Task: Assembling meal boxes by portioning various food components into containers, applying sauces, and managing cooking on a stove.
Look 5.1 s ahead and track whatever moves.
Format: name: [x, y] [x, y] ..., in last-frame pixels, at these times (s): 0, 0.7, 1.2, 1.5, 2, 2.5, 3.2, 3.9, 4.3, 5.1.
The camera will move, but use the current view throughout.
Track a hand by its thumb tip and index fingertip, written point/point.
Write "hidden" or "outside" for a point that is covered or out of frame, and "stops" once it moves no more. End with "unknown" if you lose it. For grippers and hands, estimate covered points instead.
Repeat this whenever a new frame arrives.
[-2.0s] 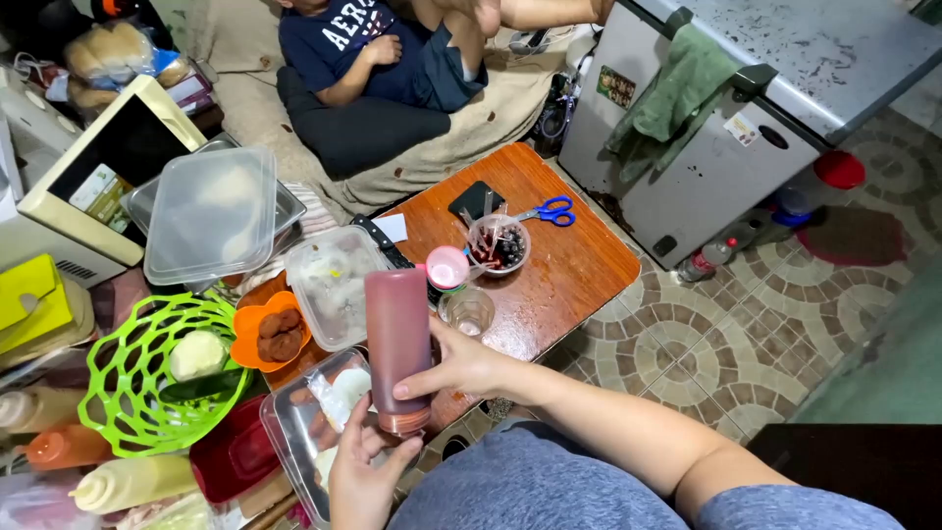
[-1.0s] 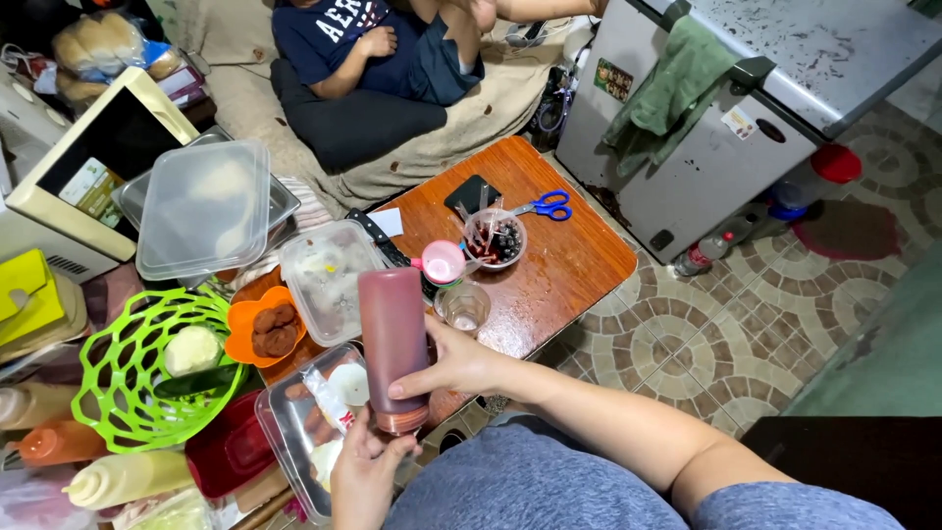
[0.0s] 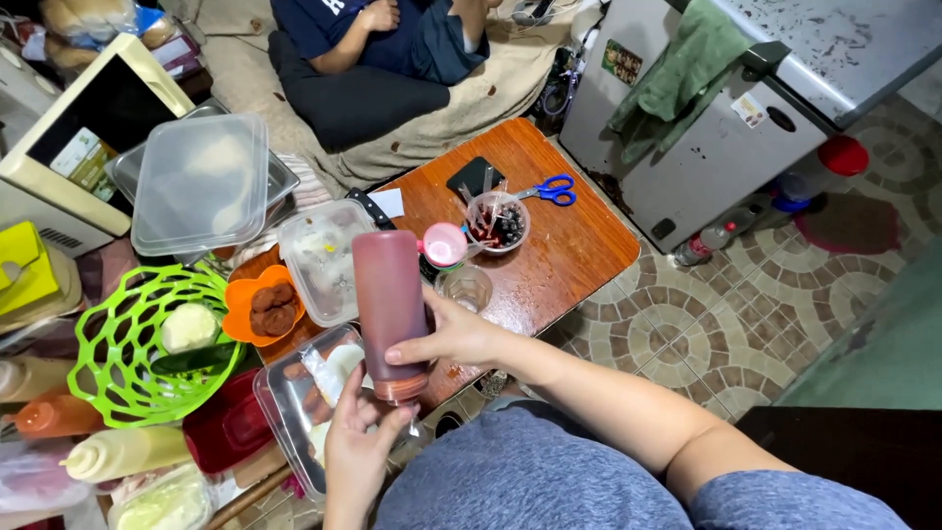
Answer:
red sauce squeeze bottle: [390, 314] [395, 279] [389, 287] [386, 292] [386, 294] [389, 294] [430, 258] [491, 222] [531, 209] [544, 285]
narrow plastic sauce sachet: hidden hidden hidden [410, 401] [422, 402] [423, 406] [448, 370] [493, 330] [518, 317] [527, 305]
left hand: [413, 405]/[355, 363] [415, 378]/[363, 333] [411, 381]/[364, 337] [411, 387]/[369, 341] [413, 385]/[376, 340] [416, 383]/[382, 337] [446, 344]/[417, 300] [494, 309]/[468, 274] [525, 294]/[498, 260] [535, 284]/[510, 260]
right hand: [391, 359]/[379, 296] [392, 329]/[395, 270] [382, 329]/[387, 280] [378, 333]/[384, 286] [375, 330]/[384, 287] [380, 325]/[388, 286] [415, 280]/[425, 252] [478, 238]/[486, 221] [517, 221]/[524, 210] [552, 247]/[533, 277]

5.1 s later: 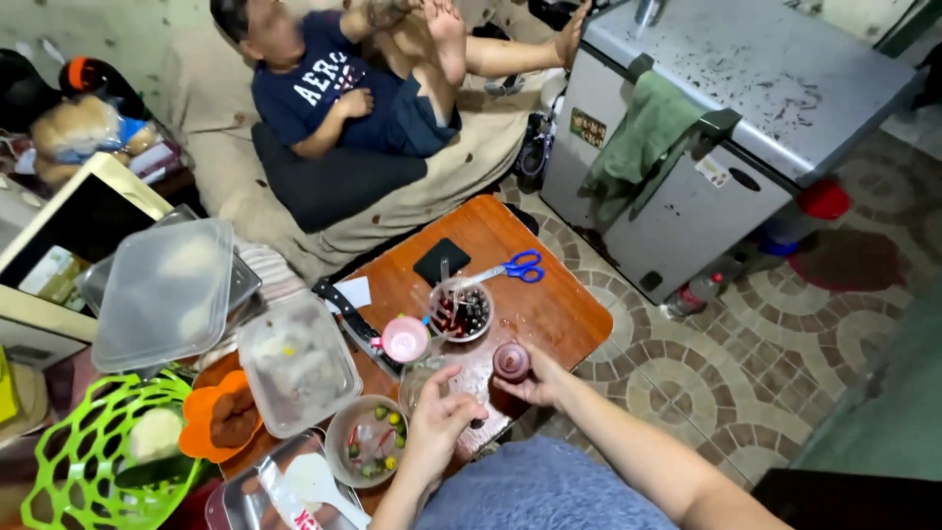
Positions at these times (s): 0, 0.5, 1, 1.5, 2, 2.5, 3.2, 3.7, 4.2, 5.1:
red sauce squeeze bottle: [509, 377] [501, 344] stops
narrow plastic sauce sachet: [475, 421] [477, 403] [478, 384] [469, 367] [422, 370] [450, 387] [429, 372] [429, 371] [437, 378] [426, 375]
left hand: [479, 401]/[459, 368] [460, 391]/[441, 368] [482, 382]/[481, 369] [465, 361]/[480, 373] [415, 348]/[430, 361] [433, 357]/[443, 370] [410, 347]/[426, 362] [412, 342]/[423, 357] [416, 342]/[431, 355] [409, 361]/[406, 354]
right hand: [515, 335]/[500, 365] [502, 352]/[493, 357] [460, 305]/[463, 300] [450, 248]/[457, 247] [467, 297]/[464, 258] [452, 370]/[457, 402] [439, 404]/[438, 361] [443, 396]/[439, 359] [446, 344]/[421, 351] [445, 306]/[449, 313]

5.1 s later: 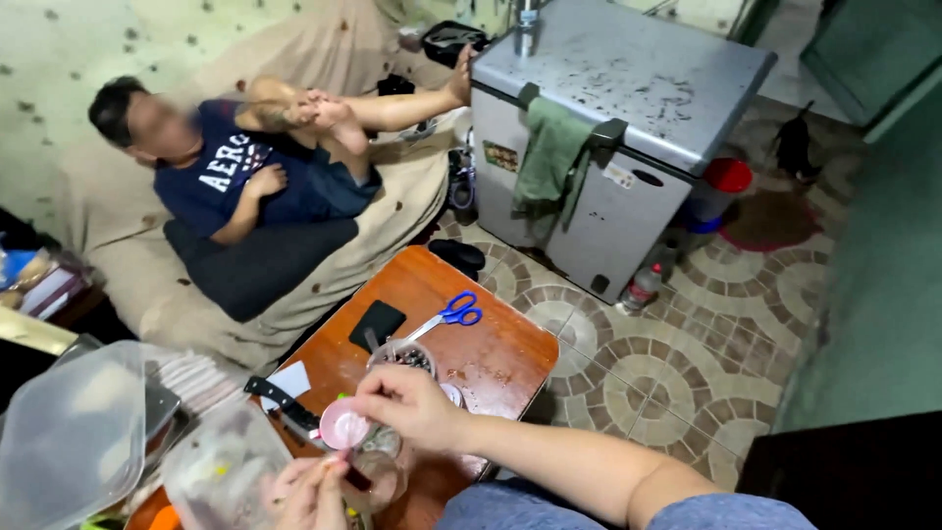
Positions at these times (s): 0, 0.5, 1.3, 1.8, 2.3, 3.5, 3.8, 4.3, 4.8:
narrow plastic sauce sachet: [353, 476] [373, 496] outside [327, 486] [352, 463] [360, 483] [363, 495] outside [345, 483]
left hand: [340, 460]/[336, 453] [359, 482]/[366, 477] [389, 523]/[403, 518] [326, 469]/[329, 459] [371, 463]/[378, 458] [386, 486]/[396, 480] [388, 501]/[400, 486] [401, 521]/[407, 524] [349, 473]/[343, 458]
right hand: [353, 402]/[360, 407] [368, 414]/[344, 411] [406, 511]/[400, 508] [348, 495]/[342, 480] [361, 428]/[369, 444] [372, 457]/[351, 449] [381, 480]/[375, 487] [405, 509]/[411, 502] [362, 477]/[366, 475]

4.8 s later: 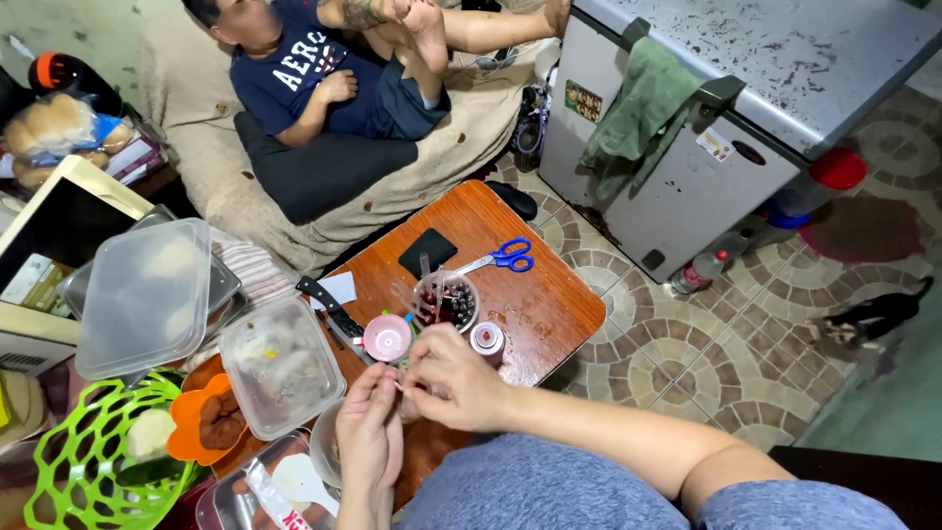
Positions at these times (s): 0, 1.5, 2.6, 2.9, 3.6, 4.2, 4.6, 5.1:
narrow plastic sauce sachet: [399, 392] [407, 411] [422, 306] stops
blue-handled scissors: [495, 258] [495, 258] [495, 258] [501, 262] [533, 283] [572, 285] [587, 297] [630, 335]
left hand: [387, 383]/[383, 368] [429, 422]/[427, 409] [381, 452]/[376, 438] [382, 424]/[375, 406] [400, 344]/[397, 343] [435, 307]/[413, 263] [336, 341]/[345, 296] [380, 343]/[395, 284]
right hand: [406, 390]/[409, 389] [422, 430]/[400, 400] [455, 312]/[439, 296] [529, 272]/[510, 258] [555, 301]/[555, 292] [592, 315]/[590, 299] [612, 329]/[608, 313] [758, 401]/[758, 395]

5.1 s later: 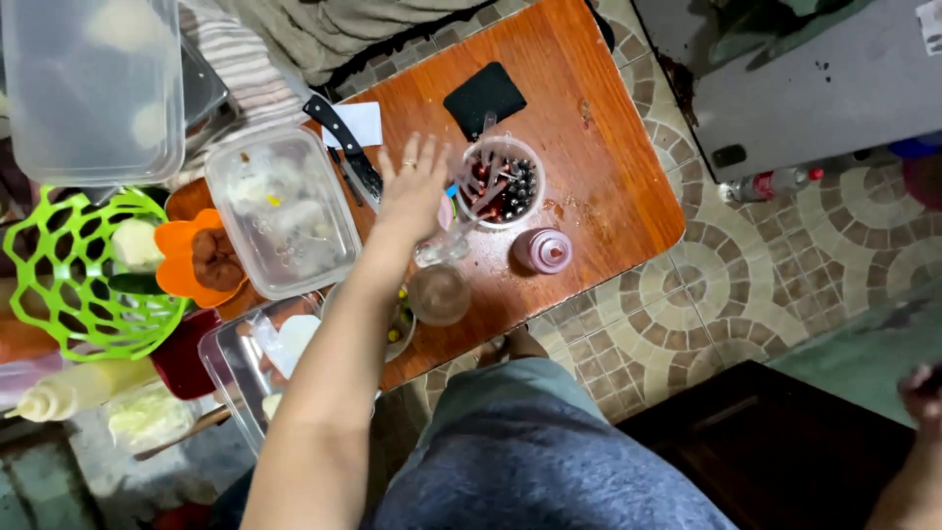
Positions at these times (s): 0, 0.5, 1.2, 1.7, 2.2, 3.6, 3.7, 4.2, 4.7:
blue-handled scissors: [712, 269] [733, 313] [584, 188] [552, 178] [544, 178] [579, 188] stops
bunch of clear plastic sachet ends: hidden hidden [494, 159] [493, 162] [497, 164] [385, 277] [387, 325] [354, 518] outside
left hand: [420, 217]/[451, 142] [510, 213]/[507, 154] [493, 173]/[485, 156] [512, 162]/[506, 154] [514, 159]/[518, 162] [364, 268]/[365, 259] [393, 310]/[390, 302] [364, 506]/[349, 517] outside
right hand: [817, 373]/[815, 362] [712, 329]/[710, 333] [606, 234]/[611, 190] [583, 213]/[573, 178] [562, 222]/[569, 187] [482, 214]/[463, 171] [414, 316]/[381, 278] [361, 496]/[354, 478] outside

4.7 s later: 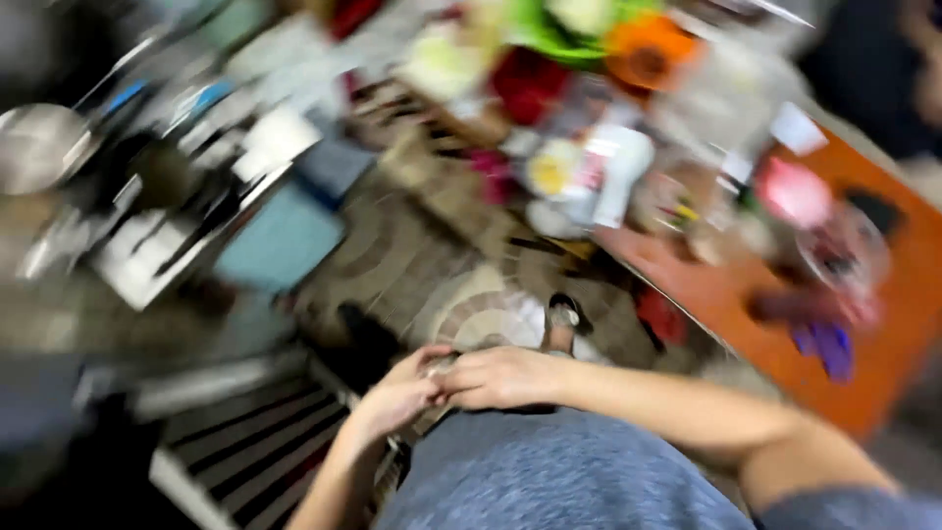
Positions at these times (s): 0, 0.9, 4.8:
bunch of clear plastic sachet ends: [437, 378] [361, 324] hidden
left hand: [444, 392]/[454, 352] [351, 325]/[361, 306] [359, 290]/[358, 262]
right hand: [454, 403]/[433, 392] [355, 329]/[350, 336] unknown

